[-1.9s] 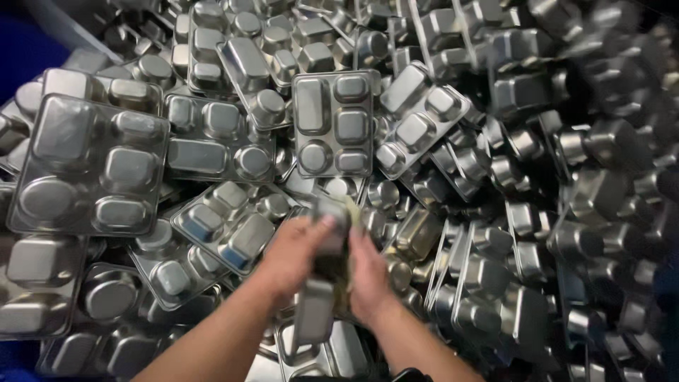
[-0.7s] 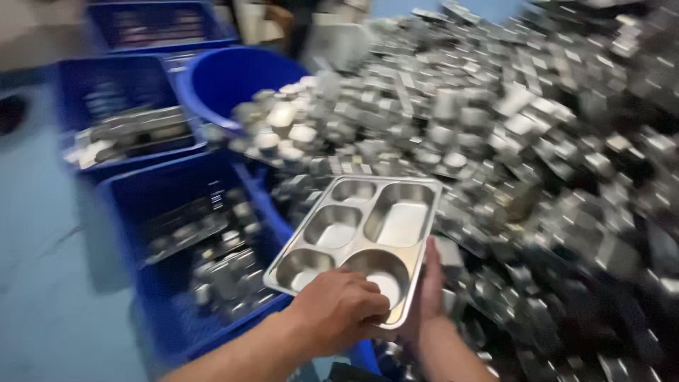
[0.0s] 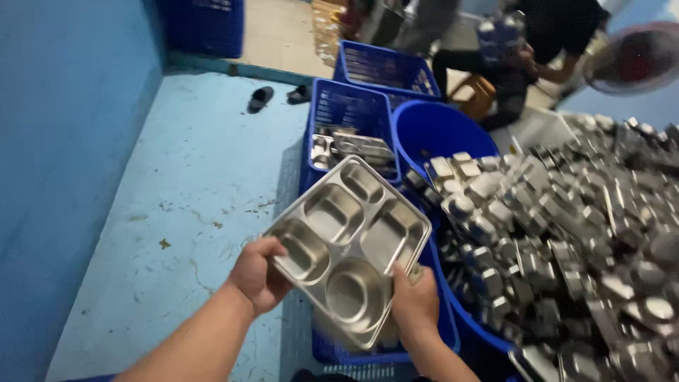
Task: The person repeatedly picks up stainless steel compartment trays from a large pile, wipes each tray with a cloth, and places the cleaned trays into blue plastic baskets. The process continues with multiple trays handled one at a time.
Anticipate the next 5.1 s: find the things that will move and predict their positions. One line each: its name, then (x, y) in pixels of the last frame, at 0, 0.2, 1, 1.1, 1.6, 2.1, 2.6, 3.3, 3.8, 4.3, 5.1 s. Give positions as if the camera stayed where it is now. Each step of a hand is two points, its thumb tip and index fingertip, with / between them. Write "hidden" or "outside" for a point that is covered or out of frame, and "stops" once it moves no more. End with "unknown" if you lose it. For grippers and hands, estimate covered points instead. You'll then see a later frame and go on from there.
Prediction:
steel compartment tray: (348, 250) (329, 259) (350, 203) (360, 193) (340, 135) (345, 158) (333, 161) (338, 166) stops
pale yellow cloth: (415, 275) (403, 265) (383, 141) (364, 121) (336, 72) (364, 107) (334, 123) (344, 117) (310, 87) (284, 118) (293, 130)
left hand: (288, 247)/(309, 230) (274, 240)/(295, 214) (335, 103)/(351, 104) (338, 90)/(353, 89) (315, 41)/(323, 48) (327, 44)/(337, 50) (328, 80)/(331, 88) (335, 96)/(339, 104) (331, 80)/(331, 94) (303, 107)/(303, 111) (304, 107)/(306, 114)
right hand: (395, 266)/(406, 275) (419, 219)/(423, 231) (383, 113)/(378, 119) (356, 99)/(356, 104) (309, 98)/(322, 78) (366, 94)/(376, 101) (350, 117)/(338, 119) (358, 114)/(351, 121) (316, 75)/(319, 83) (302, 125)/(304, 132) (291, 149)/(293, 158)

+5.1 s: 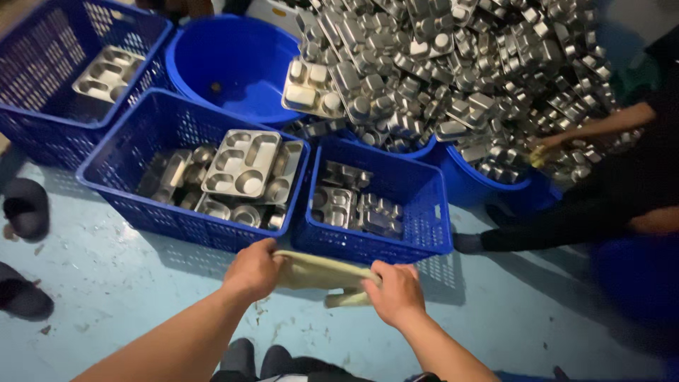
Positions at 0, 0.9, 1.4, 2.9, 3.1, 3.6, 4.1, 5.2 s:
pale yellow cloth: (324, 277) (492, 324) (546, 293) (493, 78) (483, 67) (449, 52) (442, 63) (448, 49)
steel compartment tray: hidden hidden hidden (376, 40) (376, 40) (376, 40) (376, 40) (421, 10)
left hand: (284, 257)/(278, 255) (501, 278)/(493, 282) (564, 273)/(547, 271) (537, 78)/(525, 78) (495, 61)/(482, 60) (449, 42)/(429, 49) (405, 41)/(389, 48) (433, 4)/(434, 3)
right hand: (364, 284)/(375, 282) (511, 320)/(510, 315) (571, 286)/(573, 272) (496, 83)/(485, 91) (485, 70)/(469, 77) (456, 45)/(442, 52) (453, 60)/(440, 63) (459, 43)/(445, 48)

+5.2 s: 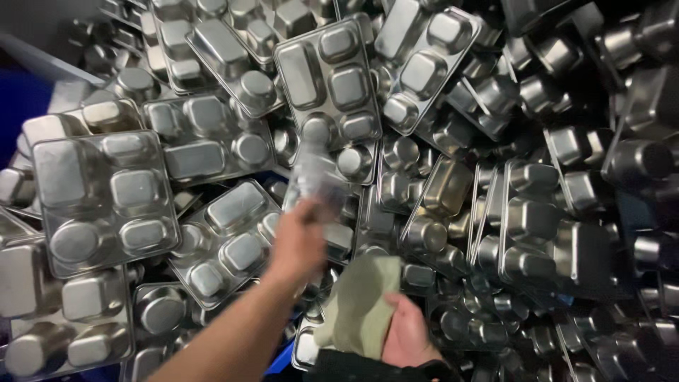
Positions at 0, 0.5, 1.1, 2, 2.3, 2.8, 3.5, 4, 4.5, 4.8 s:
pale yellow cloth: (361, 306) outside outside outside hidden outside hidden hidden outside outside
steel compartment tray: (316, 202) (405, 335) outside outside outside outside hidden hidden hidden hidden
left hand: (312, 231)/(325, 215) outside/(423, 358) outside outside outside outside unknown
right hand: (390, 294)/(364, 288) (457, 377)/(436, 366) outside outside unknown

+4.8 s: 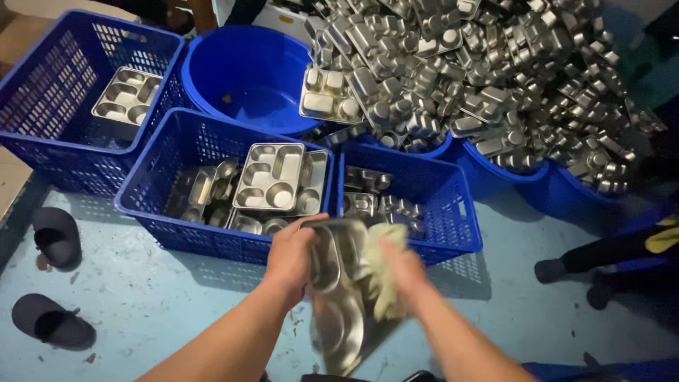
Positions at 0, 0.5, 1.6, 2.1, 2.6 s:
pale yellow cloth: (384, 267) (333, 305) (423, 272) (547, 236) (564, 197)
steel compartment tray: (348, 292) (276, 222) (315, 196) hidden hidden
left hand: (312, 239)/(329, 219) (239, 213)/(245, 220) (443, 254)/(430, 249) (573, 246)/(572, 250) (573, 176)/(561, 190)
right hand: (376, 249)/(372, 271) (327, 261)/(323, 280) (446, 269)/(430, 261) (581, 247)/(551, 244) (586, 189)/(562, 190)

